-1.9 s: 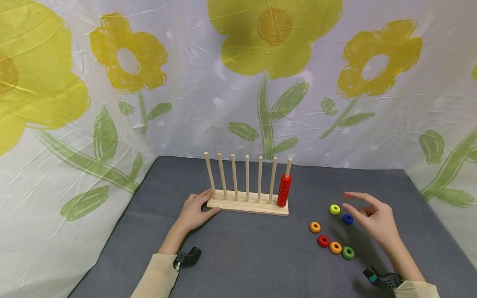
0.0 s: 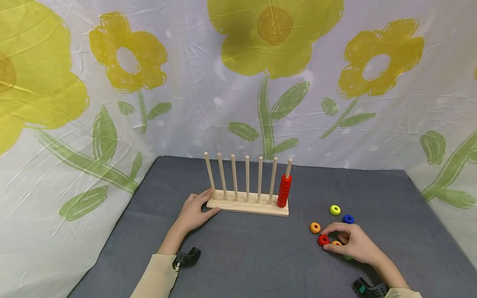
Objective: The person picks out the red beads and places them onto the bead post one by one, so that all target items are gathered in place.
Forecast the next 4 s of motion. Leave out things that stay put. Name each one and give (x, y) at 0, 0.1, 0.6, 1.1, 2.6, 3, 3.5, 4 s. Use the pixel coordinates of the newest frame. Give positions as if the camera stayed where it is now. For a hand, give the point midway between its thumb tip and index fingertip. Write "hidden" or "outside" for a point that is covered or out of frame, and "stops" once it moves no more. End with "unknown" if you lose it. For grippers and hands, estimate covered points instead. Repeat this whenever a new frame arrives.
red bead: (323, 241) (323, 240) (330, 231) (336, 221) (312, 189) (301, 176) (298, 159) (291, 158)
right hand: (316, 238) (316, 238) (323, 229) (328, 219) (305, 189) (294, 176) (291, 161) (284, 159)

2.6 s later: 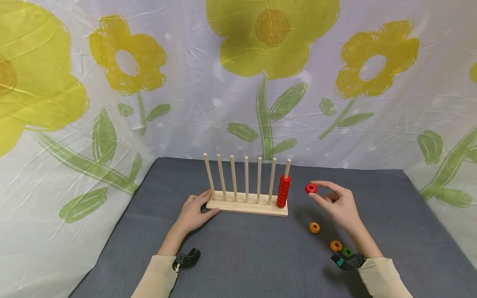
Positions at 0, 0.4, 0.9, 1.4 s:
red bead: (311, 189) (300, 176) (297, 159) (290, 158)
right hand: (303, 189) (293, 176) (289, 161) (282, 159)

